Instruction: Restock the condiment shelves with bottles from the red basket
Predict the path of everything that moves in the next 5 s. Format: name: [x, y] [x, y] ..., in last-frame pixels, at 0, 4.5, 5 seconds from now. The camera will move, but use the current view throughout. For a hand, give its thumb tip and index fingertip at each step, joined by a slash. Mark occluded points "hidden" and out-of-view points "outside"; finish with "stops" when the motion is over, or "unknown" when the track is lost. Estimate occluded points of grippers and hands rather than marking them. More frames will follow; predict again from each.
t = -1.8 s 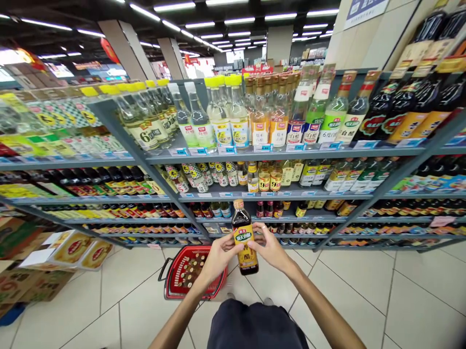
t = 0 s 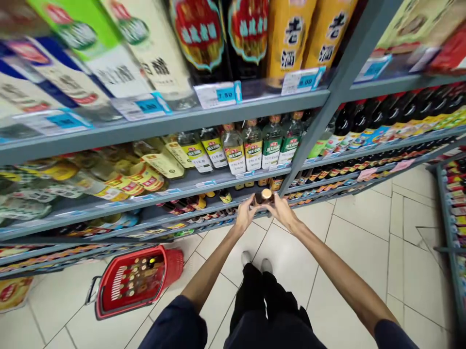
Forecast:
right hand: [262, 205]/[265, 193] [125, 291]/[132, 286] [131, 272]/[138, 268]

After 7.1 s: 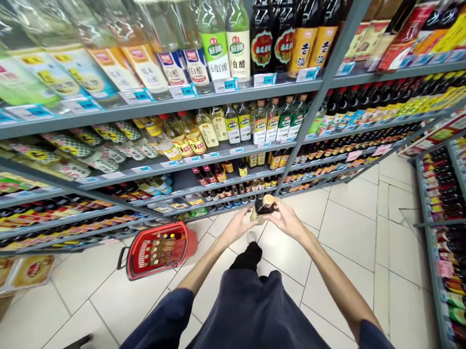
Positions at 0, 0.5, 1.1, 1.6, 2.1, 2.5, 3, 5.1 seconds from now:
dark vinegar bottle with pale yellow label: [263, 207] [265, 160] stops
left hand: [260, 224]/[257, 209] [263, 168]/[262, 162] [265, 163]/[262, 163] [265, 166]/[261, 164] [264, 167]/[261, 166] [258, 174]/[258, 174] [261, 170]/[258, 167] unknown
right hand: [265, 217]/[265, 200] [268, 166]/[264, 157] [265, 161]/[264, 155] [265, 167]/[265, 163] [265, 167]/[264, 166] [265, 174]/[264, 172] [268, 170]/[267, 167] [168, 243]/[172, 242]

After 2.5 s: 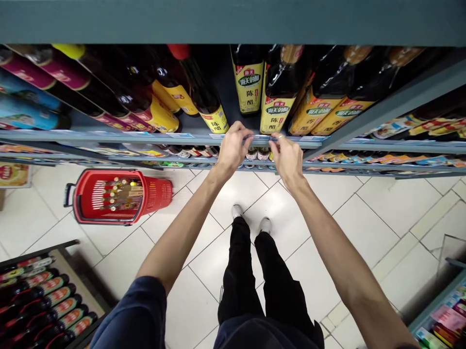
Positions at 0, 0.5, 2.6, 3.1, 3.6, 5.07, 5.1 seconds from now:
dark vinegar bottle with pale yellow label: hidden hidden hidden [103, 190] [81, 194] hidden hidden
left hand: [253, 136]/[254, 136] [262, 129]/[257, 118] unknown
right hand: [271, 142]/[270, 135] [281, 136]/[283, 123] [48, 226]/[63, 223] [100, 191]/[106, 183] [79, 193]/[88, 191] unknown

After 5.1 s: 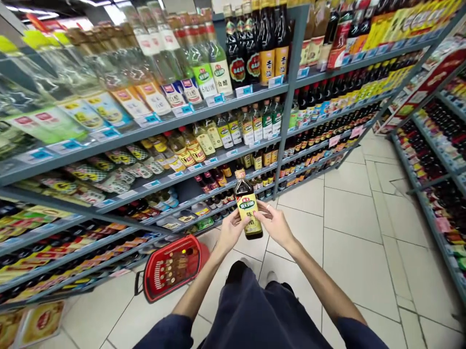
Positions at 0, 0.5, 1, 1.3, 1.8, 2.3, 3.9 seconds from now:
dark vinegar bottle with pale yellow label: [248, 207] [256, 171] [253, 166] [250, 164] [250, 163] hidden [250, 162]
left hand: [252, 220]/[251, 208] [259, 177]/[258, 174] [253, 168]/[250, 164] stops
right hand: [254, 215]/[254, 200] [259, 174]/[258, 169] [258, 167]/[254, 163] [255, 166]/[253, 162] [255, 167]/[253, 164] [258, 165]/[258, 163] [258, 163]/[260, 156]

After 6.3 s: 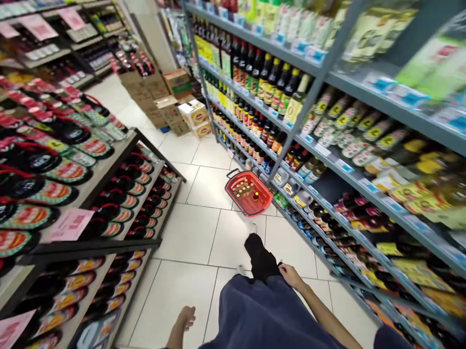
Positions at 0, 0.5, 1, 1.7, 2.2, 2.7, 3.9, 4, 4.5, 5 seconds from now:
amber bottle with yellow cap and label: [256, 195] [256, 195] [255, 191] [245, 176] [289, 228] [380, 333] [400, 251] [396, 249] [387, 239] [386, 235]
right hand: [280, 268]/[278, 271] [256, 196]/[262, 193] [254, 188]/[256, 190] [262, 137]/[262, 147] [302, 274]/[289, 266] outside [407, 254]/[411, 245] [402, 252]/[406, 243] [392, 241]/[395, 234] [389, 237]/[393, 231]

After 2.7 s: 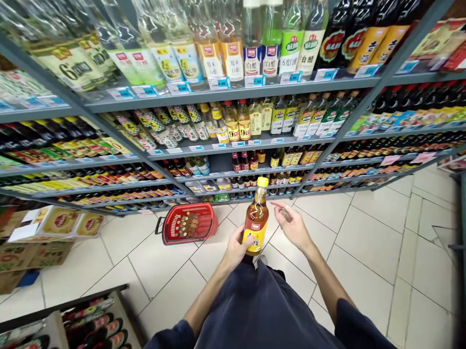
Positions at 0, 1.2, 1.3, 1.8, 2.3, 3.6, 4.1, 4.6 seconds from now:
amber bottle with yellow cap and label: [256, 221] [268, 160] [268, 160] [265, 159] stops
left hand: [256, 236]/[257, 224] [267, 163]/[265, 155] [266, 163]/[265, 156] [264, 161]/[261, 157] [261, 163]/[261, 159] [256, 175]/[254, 175] unknown
right hand: [274, 213]/[270, 202] [268, 160]/[265, 153] [268, 160]/[265, 154] [264, 159]/[263, 153] [262, 158]/[263, 152] [265, 171]/[264, 169] [265, 166]/[266, 162] [263, 153]/[267, 152]

